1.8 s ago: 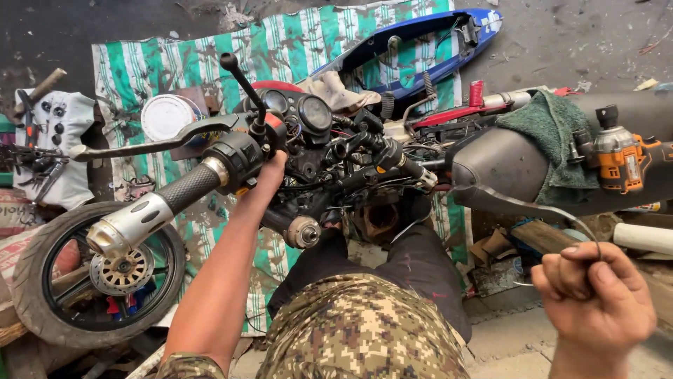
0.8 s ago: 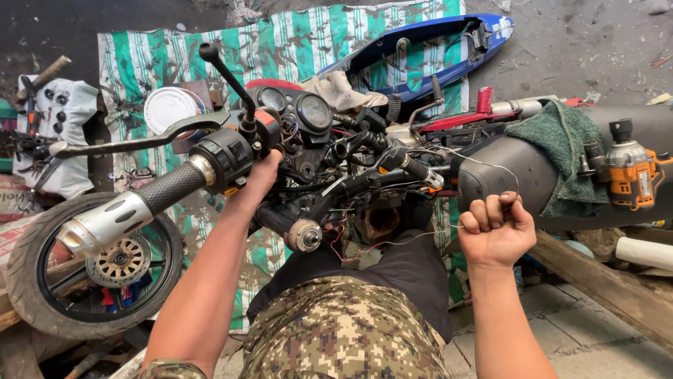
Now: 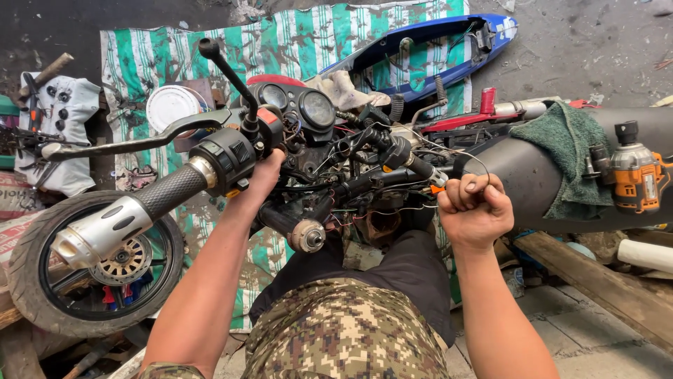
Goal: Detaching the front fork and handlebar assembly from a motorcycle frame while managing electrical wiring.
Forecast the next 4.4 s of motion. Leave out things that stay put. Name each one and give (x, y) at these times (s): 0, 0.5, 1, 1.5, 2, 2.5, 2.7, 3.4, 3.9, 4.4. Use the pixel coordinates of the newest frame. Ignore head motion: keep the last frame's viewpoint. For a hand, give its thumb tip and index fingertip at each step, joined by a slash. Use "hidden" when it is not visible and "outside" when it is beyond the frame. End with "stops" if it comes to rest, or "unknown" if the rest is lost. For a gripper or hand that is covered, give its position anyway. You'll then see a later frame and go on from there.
motorcycle handlebar assembly with gauges: (291, 148) (289, 148) (285, 156) (280, 162) (292, 159) stops
thin bent metal wire: (486, 174) (485, 237) (470, 261) (448, 219) (461, 183) (369, 186) (386, 170) (335, 181) (316, 177) (296, 154)
left hand: (246, 157)/(249, 167) (243, 157)/(247, 168) (268, 158)/(256, 159) (253, 174)/(251, 164) (270, 160)/(266, 152) (272, 163)/(266, 152) (272, 165)/(265, 154) (274, 173)/(267, 160) (274, 178)/(267, 164) (275, 186)/(269, 171)
right hand: (489, 194)/(475, 195) (536, 268)/(520, 283) (501, 275)/(481, 287) (462, 226)/(430, 225) (465, 200)/(441, 205) (386, 196)/(376, 196) (391, 185)/(395, 151) (347, 183)/(342, 167) (329, 184)/(319, 163) (308, 162)/(298, 155)

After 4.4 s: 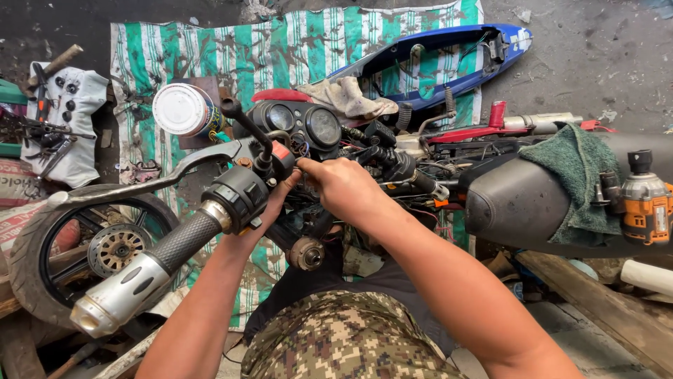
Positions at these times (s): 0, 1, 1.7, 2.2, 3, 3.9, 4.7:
motorcycle handlebar assembly with gauges: (300, 168) (305, 144) (311, 128) (328, 132) (287, 144) (287, 157) (300, 166)
thin bent metal wire: (300, 168) hidden (386, 95) (308, 141) (342, 173) (372, 201) (382, 198)
left hand: (278, 197)/(272, 181) (301, 165)/(296, 149) (320, 145)/(314, 129) (334, 157)/(329, 141) (260, 216)/(252, 187) (259, 212)/(254, 185) (303, 266)/(294, 242)
right hand: (312, 177)/(302, 169) (336, 163)/(333, 160) (351, 130)/(373, 118) (315, 171)/(316, 153) (315, 184)/(306, 176) (330, 201)/(333, 196) (337, 200)/(341, 192)

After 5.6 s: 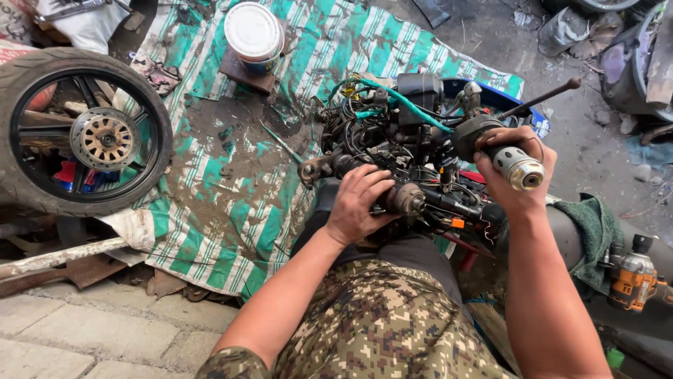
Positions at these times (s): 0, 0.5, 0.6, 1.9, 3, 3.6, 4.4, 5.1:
motorcycle handlebar assembly with gauges: (454, 128) (452, 116) (453, 112) (457, 107) (522, 128) (531, 131) (536, 122) (537, 118)
thin bent metal wire: (538, 145) (535, 129) (534, 124) hidden (526, 132) (458, 159) (450, 130) (445, 140)
left hand: (398, 212)/(392, 180) (318, 168)/(316, 162) (319, 163)/(316, 157) (528, 173)/(556, 108) (518, 152)/(520, 148) (506, 146)/(505, 149) (511, 145)/(517, 147) (517, 147)/(523, 149)
right hand: (477, 153)/(491, 146) (474, 140)/(489, 130) (474, 135)/(487, 126) (474, 137)/(486, 121) (526, 158)/(512, 132) (465, 179)/(460, 168) (453, 129)/(451, 131) (437, 154)/(448, 136)

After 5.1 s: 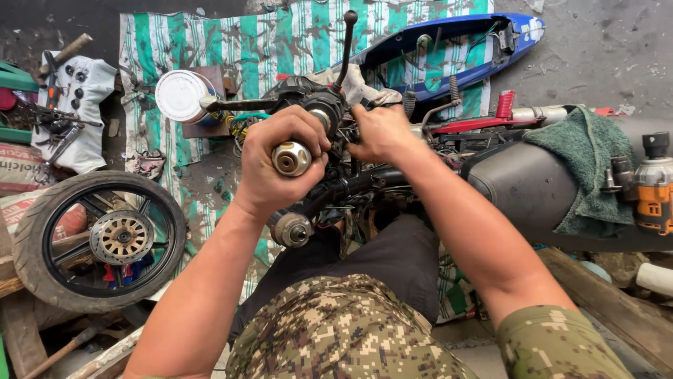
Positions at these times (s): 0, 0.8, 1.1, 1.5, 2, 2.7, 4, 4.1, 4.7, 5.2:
motorcycle handlebar assembly with gauges: (321, 114) (316, 111) (316, 110) (315, 112) (315, 122) (314, 127) (312, 138) (312, 135) (313, 126) (317, 120)
thin bent metal wire: (350, 129) (351, 143) (346, 147) (345, 161) (340, 181) (342, 216) (332, 215) (332, 214) (337, 218) (343, 215)
left hand: (324, 150)/(316, 157) (329, 158)/(321, 163) (326, 155)/(319, 160) (326, 161)/(318, 166) (329, 164)/(321, 168) (330, 167)/(319, 173) (328, 179)/(322, 184) (327, 179)/(320, 183) (323, 171)/(316, 173) (323, 169)/(316, 172)
right hand: (350, 146)/(357, 121) (354, 142)/(352, 140) (346, 140)/(344, 144) (348, 169)/(342, 155) (326, 187)/(319, 196) (345, 236)/(342, 223) (300, 248)/(298, 234) (301, 248)/(299, 234) (337, 242)/(344, 207) (338, 242)/(347, 225)

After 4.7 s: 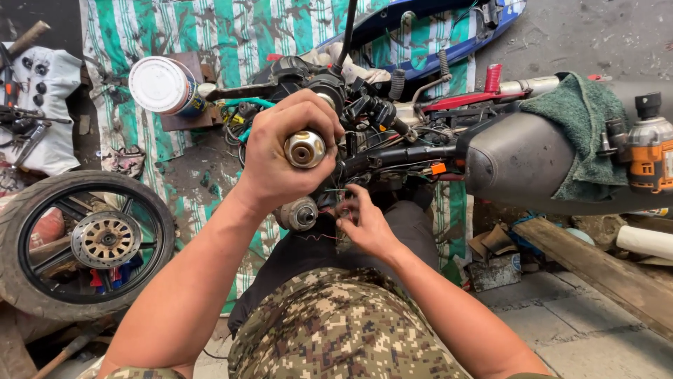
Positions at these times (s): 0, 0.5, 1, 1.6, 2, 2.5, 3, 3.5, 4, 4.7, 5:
motorcycle handlebar assembly with gauges: (324, 95) (327, 89) (330, 86) (324, 77) (324, 65) (321, 59) (326, 66) (317, 73) (323, 76) stops
thin bent metal wire: (339, 200) (346, 196) (354, 140) hidden hidden hidden hidden (371, 143) (375, 140) (363, 143) (370, 141)
left hand: (335, 144)/(331, 146) (334, 143)/(330, 145) (331, 141)/(326, 146) (334, 140)/(330, 144) (337, 141)/(334, 144) (334, 135)/(334, 137) (336, 136)/(333, 140) (335, 141)/(333, 142) (335, 131)/(330, 132) (338, 142)/(337, 143) (342, 142)/(338, 138)
right hand: (341, 225)/(345, 189) (343, 224)/(351, 207) (340, 138)/(347, 122) (346, 127)/(335, 120) (342, 123)/(346, 132) (346, 119)/(343, 120) (336, 116)/(336, 118) (380, 142)/(374, 145) (382, 130)/(374, 132) (345, 122)/(346, 114) (348, 109)/(326, 75)

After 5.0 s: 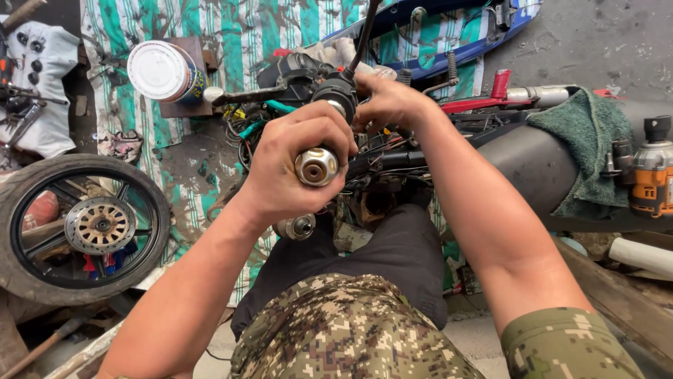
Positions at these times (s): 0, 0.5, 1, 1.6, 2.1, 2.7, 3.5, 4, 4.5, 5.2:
motorcycle handlebar assembly with gauges: (331, 97) (330, 95) (319, 93) (300, 91) (294, 91) (274, 86) (328, 92) (330, 89) (332, 87) (331, 78)
thin bent metal wire: (373, 149) hidden hidden hidden hidden (318, 166) (322, 158) (309, 164) (303, 158) hidden
left hand: (347, 162)/(342, 160) (347, 166)/(343, 163) (354, 163)/(344, 163) (291, 148)/(279, 139) (289, 141)/(300, 139) (303, 139)/(291, 113) (324, 146)/(327, 143) (304, 149)/(313, 144) (306, 151)/(310, 141) (311, 170)/(300, 154)
right hand: (353, 116)/(333, 79) (343, 146)/(352, 60) (314, 149)/(309, 118) (298, 131)/(316, 132) (299, 128)/(318, 116) (278, 123)/(302, 121) (358, 129)/(376, 136) (346, 115)/(362, 123) (344, 113)/(352, 118) (329, 114)/(336, 118)

